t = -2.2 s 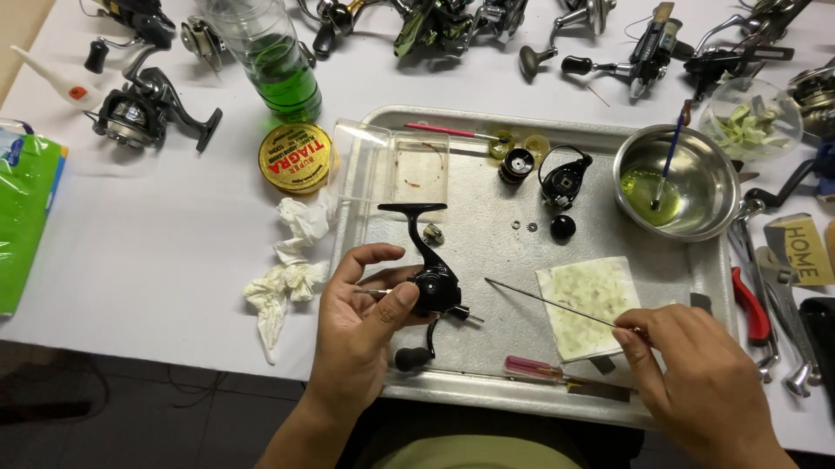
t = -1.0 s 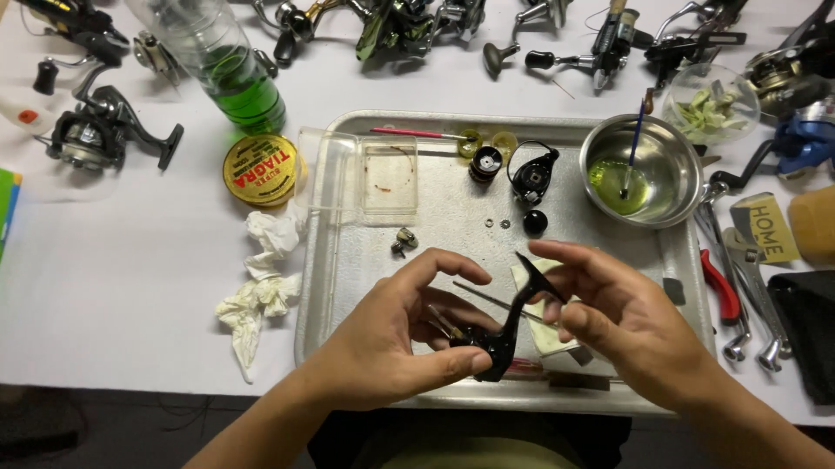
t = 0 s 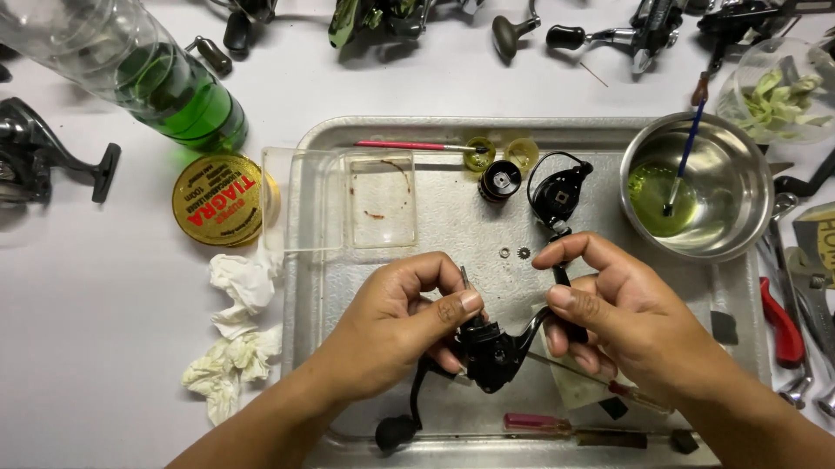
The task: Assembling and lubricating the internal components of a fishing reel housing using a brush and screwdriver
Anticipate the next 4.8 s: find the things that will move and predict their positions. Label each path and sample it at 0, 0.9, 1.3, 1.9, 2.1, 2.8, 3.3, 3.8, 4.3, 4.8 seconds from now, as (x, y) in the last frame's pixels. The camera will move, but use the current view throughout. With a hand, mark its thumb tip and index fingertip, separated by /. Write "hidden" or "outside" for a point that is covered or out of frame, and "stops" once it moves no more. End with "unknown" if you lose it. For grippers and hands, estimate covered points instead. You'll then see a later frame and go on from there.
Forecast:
black fishing reel body: (496, 356) (553, 281) (547, 285) (539, 297) (539, 299) (514, 313) (478, 334) (435, 291) (434, 289) (432, 285)
long screwdriver with red handle: (594, 379) (594, 379) (594, 379) (594, 379) (594, 379) (594, 379) (594, 379) (549, 367) (565, 356) (564, 327)
small chrome reel cover: (404, 280) (404, 280) (406, 284) (440, 303) (437, 303) hidden hidden (430, 311) stops
left hand: (480, 298)/(464, 313) (406, 294)/(407, 257) (407, 288)/(412, 272) (440, 312)/(429, 292) (431, 315)/(428, 293) (456, 312)/(473, 286) (458, 359)/(502, 310) (414, 330)/(433, 262) (405, 319)/(437, 253) (404, 318)/(413, 264)
right hand: (553, 291)/(541, 270) (656, 253)/(657, 228) (646, 251)/(644, 228) (630, 253)/(625, 232) (631, 253)/(621, 233) (613, 279)/(602, 247) (572, 277)/(567, 210) (562, 363)/(586, 362) (582, 372)/(584, 362) (586, 322)/(582, 315)

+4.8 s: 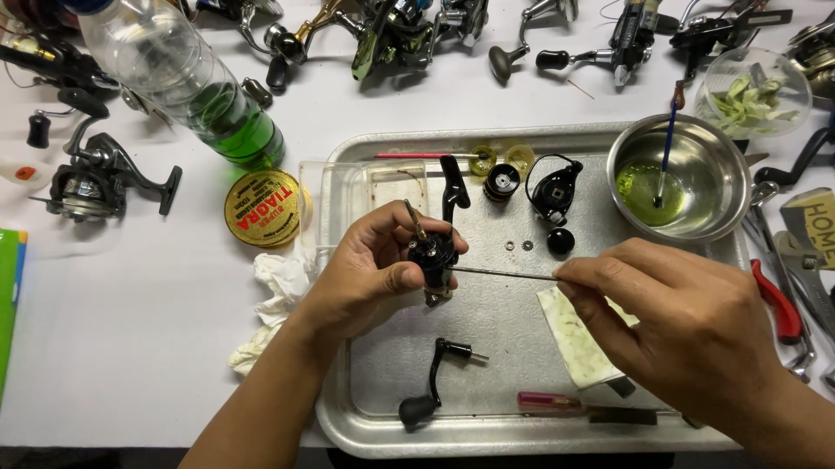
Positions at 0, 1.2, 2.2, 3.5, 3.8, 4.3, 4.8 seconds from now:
black fishing reel body: (437, 254) (432, 250) (432, 243) (415, 228) (402, 222) (396, 225) (380, 223)
long screwdriver with red handle: (545, 278) (531, 267) (549, 230) (574, 305) (536, 321) (522, 350) (554, 358)
left hand: (414, 277)/(422, 241) (422, 270)/(421, 238) (436, 271)/(431, 235) (434, 244)/(427, 217) (398, 225)/(414, 209) (378, 223)/(407, 212) (364, 224)/(376, 204)
right hand: (567, 279)/(564, 274) (527, 280)/(534, 261) (556, 253)/(554, 232) (558, 277)/(552, 258) (546, 342)/(537, 316) (537, 367)/(549, 346) (492, 300)/(486, 289)

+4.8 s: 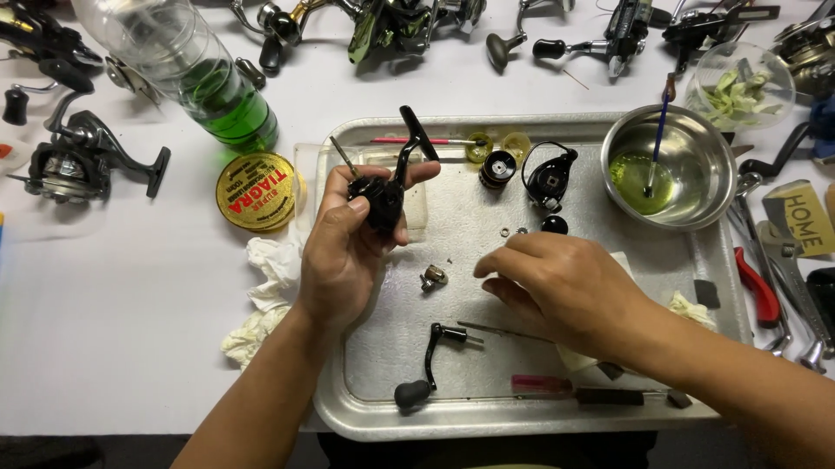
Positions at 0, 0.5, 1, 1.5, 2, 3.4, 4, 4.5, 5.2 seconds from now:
black fishing reel body: (382, 205) (405, 198) (432, 214) (464, 218) (499, 235) (446, 215) (457, 226) (464, 234) (477, 245)
small chrome reel cover: (434, 275) (460, 263) (495, 248) (523, 235) (536, 245) (472, 220) (482, 239) (482, 247) (492, 263)
tiny screw: (450, 261) (450, 261) (450, 261) (450, 261) (450, 261) (450, 261) hidden hidden (522, 265)
left hand: (367, 205)/(378, 185) (387, 209)/(404, 173) (412, 239)/(422, 194) (446, 236)/(446, 205) (478, 247)/(471, 224) (444, 239)/(411, 211) (433, 237)/(431, 215) (430, 217)/(453, 231) (446, 227)/(472, 248)
right hand: (490, 284)/(484, 274) (438, 277)/(428, 272) (498, 265)/(494, 228) (525, 254)/(536, 225) (535, 256)/(544, 243) (458, 254)/(463, 253) (464, 257)/(467, 237) (541, 261)/(544, 263) (513, 284)/(578, 273)

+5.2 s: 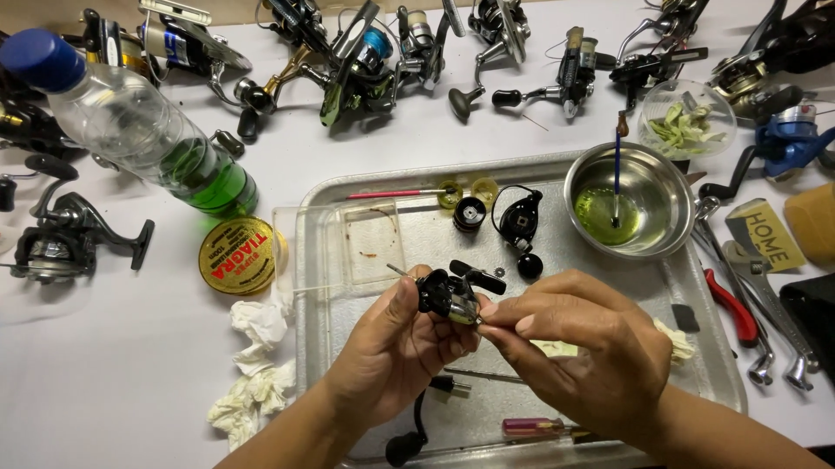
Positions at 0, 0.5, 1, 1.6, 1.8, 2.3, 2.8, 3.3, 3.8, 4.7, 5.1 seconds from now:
left hand: (414, 281)/(444, 296) (412, 295)/(427, 292) (416, 297)/(434, 297) (427, 293)/(434, 284) (432, 289)/(454, 283) (445, 301)/(469, 306) (441, 294)/(472, 308) (445, 302)/(463, 304) (446, 306)/(451, 299) (450, 321)/(468, 312) (446, 305)/(472, 308)
right hand: (478, 336)/(532, 325) (476, 334)/(531, 334) (484, 340)/(521, 327) (485, 320)/(487, 310) (478, 323)/(486, 312) (478, 326)/(485, 319) (479, 324)/(479, 317) (483, 322)/(481, 312) (477, 329)/(484, 319) (482, 332)/(482, 325) (482, 334)/(487, 327)

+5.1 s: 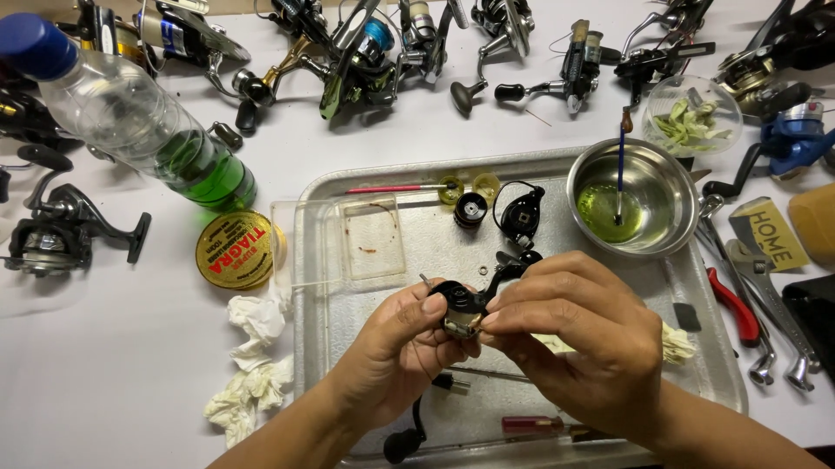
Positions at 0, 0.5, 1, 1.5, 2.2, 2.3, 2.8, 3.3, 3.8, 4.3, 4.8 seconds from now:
black fishing reel body: (459, 302) (460, 302) (461, 300) (464, 302) (461, 305) (461, 306) (460, 303) (482, 283) (475, 308) (454, 301) (455, 302)
long screwdriver with red handle: (517, 377) (517, 377) (517, 377) (517, 377) (517, 377) (517, 377) (517, 377) (517, 377) (517, 377) (517, 377) (548, 381)
small chrome reel cover: (461, 324) (461, 323) (463, 320) (464, 323) (465, 322) (465, 323) (469, 315) (495, 276) (476, 300) (446, 293) (445, 291)
left hand: (447, 301)/(472, 305) (445, 300)/(469, 309) (444, 303)/(455, 301) (447, 303)/(473, 314) (445, 303)/(478, 319) (444, 298)/(472, 322) (433, 291)/(470, 312) (469, 318)/(505, 348) (472, 327)/(476, 285) (450, 316)/(453, 284) (448, 316)/(450, 283)
right hand: (484, 331)/(489, 324) (483, 333)/(488, 322) (483, 331)/(485, 317) (487, 329)/(483, 316) (482, 333)/(483, 309) (478, 333)/(482, 306) (474, 322)/(480, 296) (501, 299)/(507, 261) (495, 322)/(512, 286) (518, 312)/(523, 253) (603, 390)/(617, 384)

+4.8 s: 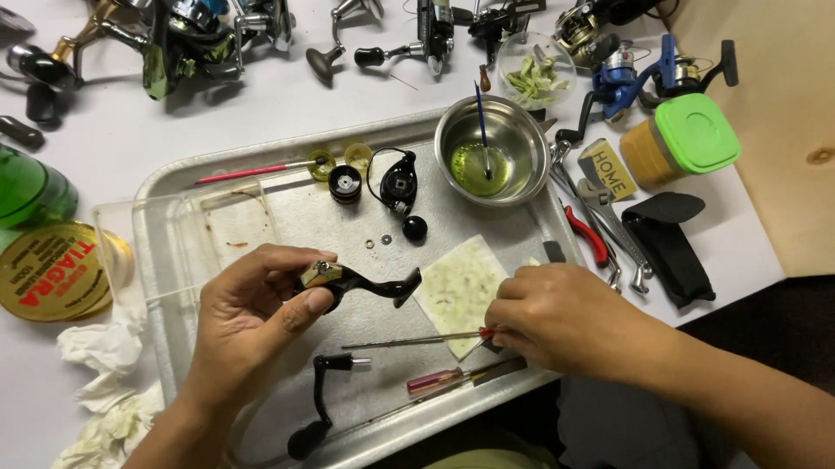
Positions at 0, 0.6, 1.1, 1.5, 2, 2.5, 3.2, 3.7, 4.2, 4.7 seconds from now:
black fishing reel body: (334, 281) (349, 291) (359, 304) (359, 309) (360, 312) (363, 313) (366, 318) (370, 323) (364, 323) (360, 324)
long screwdriver with red handle: (444, 339) (487, 319) (556, 251) (547, 250) (545, 253) (547, 247) (544, 248) (532, 235) (532, 225) (527, 224)
small chrome reel cover: (321, 272) (340, 281) (354, 297) (356, 301) (357, 304) (360, 305) (364, 307) (370, 314) (364, 313) (360, 312)
left hand: (328, 297)/(325, 263) (345, 303)/(348, 277) (359, 318)/(367, 286) (359, 322)/(373, 286) (361, 325)/(375, 292) (363, 329)/(375, 285) (362, 332)/(378, 291) (367, 338)/(383, 300) (361, 333)/(380, 300) (354, 330)/(376, 299)
right hand: (496, 335)/(506, 326) (556, 313)/(536, 285) (657, 242)/(648, 206) (648, 237)/(641, 201) (640, 244)/(632, 206) (637, 231)/(629, 206) (643, 232)/(631, 201) (619, 209)/(590, 178) (613, 195)/(592, 169) (610, 193)/(590, 166)

